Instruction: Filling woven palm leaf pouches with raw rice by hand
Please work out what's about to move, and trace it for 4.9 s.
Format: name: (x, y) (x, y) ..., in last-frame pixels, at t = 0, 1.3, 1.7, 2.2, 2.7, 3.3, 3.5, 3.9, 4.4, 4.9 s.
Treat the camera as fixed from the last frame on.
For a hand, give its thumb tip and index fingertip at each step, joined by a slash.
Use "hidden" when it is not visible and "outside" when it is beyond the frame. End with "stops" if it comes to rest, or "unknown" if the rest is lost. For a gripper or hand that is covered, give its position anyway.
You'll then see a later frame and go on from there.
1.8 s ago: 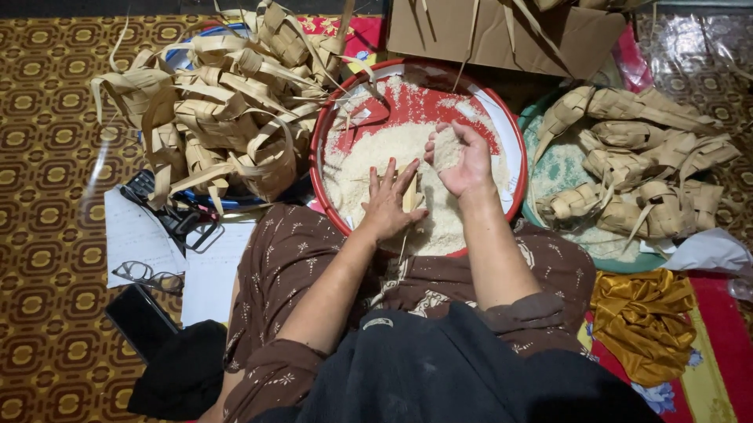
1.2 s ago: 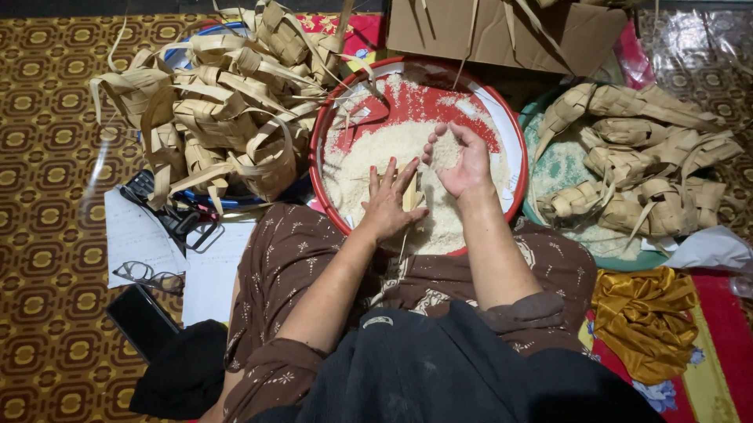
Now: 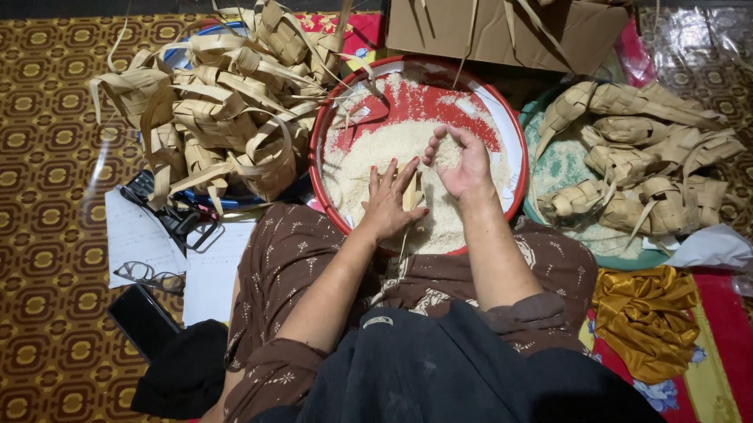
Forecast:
right hand: (456, 125)/(441, 130) (458, 125)/(443, 130) (459, 126)/(444, 130) (457, 125)/(443, 132) (458, 126)/(443, 131) (449, 137)/(438, 143) (456, 165)/(455, 161) (455, 153)/(444, 156) (455, 109)/(442, 120) (443, 121)/(432, 131)

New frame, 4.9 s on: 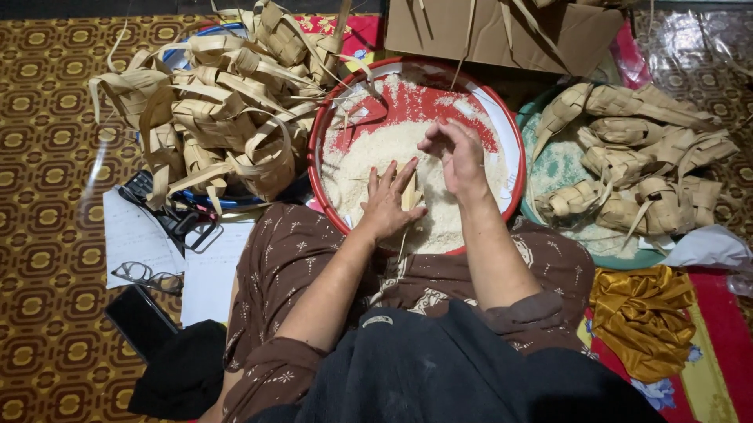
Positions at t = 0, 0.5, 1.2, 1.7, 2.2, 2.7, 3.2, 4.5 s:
right hand: (442, 121)/(431, 131) (451, 148)/(456, 140) (457, 129)/(444, 131) (450, 127)/(436, 136) (443, 180)/(442, 185) (453, 193)/(448, 185) (445, 178)/(440, 187) (468, 143)/(455, 147)

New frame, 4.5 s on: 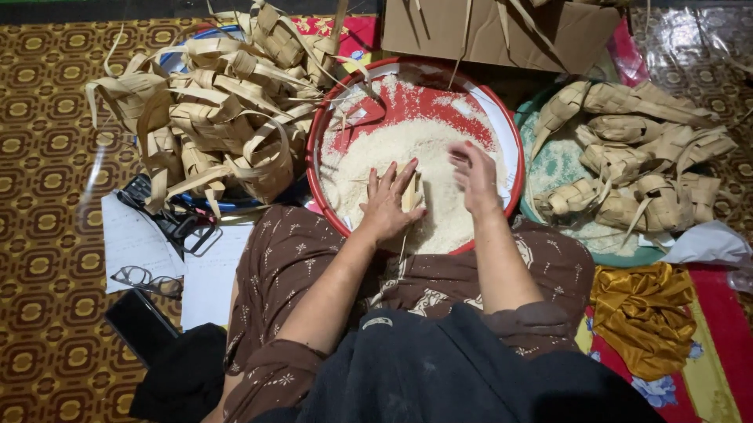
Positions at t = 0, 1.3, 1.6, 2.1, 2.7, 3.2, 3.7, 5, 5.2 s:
right hand: (467, 140)/(454, 144) (471, 105)/(456, 121) (456, 124)/(440, 136) (447, 174)/(440, 176) (475, 115)/(459, 120) (463, 117)/(450, 131) (460, 160)/(449, 163) (463, 120)/(452, 129) (459, 130)/(443, 140)

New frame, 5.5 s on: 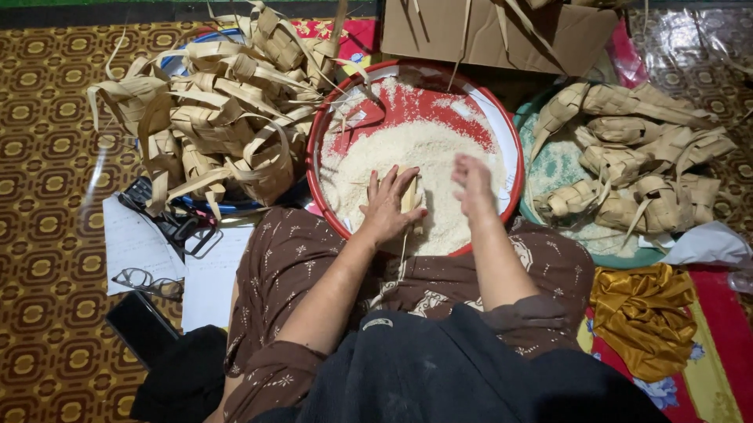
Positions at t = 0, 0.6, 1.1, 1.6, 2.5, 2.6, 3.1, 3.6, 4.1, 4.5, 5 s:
right hand: (464, 156)/(459, 154) (457, 168)/(446, 166) (461, 128)/(449, 132) (424, 162)/(425, 152) (413, 186)/(417, 165) (416, 189)/(419, 172) (419, 179)/(417, 171) (397, 185)/(408, 176) (394, 184)/(404, 175) (428, 173)/(434, 165) (463, 163)/(449, 163)

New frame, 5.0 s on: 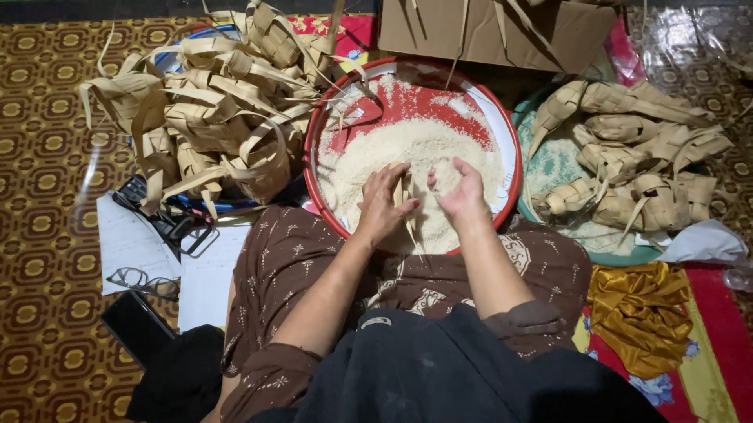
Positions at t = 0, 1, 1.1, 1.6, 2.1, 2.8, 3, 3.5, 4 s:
right hand: (460, 162)/(447, 162) (452, 126)/(437, 137) (450, 128)/(437, 140) (426, 166)/(423, 163) (451, 149)/(436, 152) (447, 139)/(431, 145) (454, 145)/(440, 149) (449, 156)/(438, 159) (448, 165)/(440, 164)

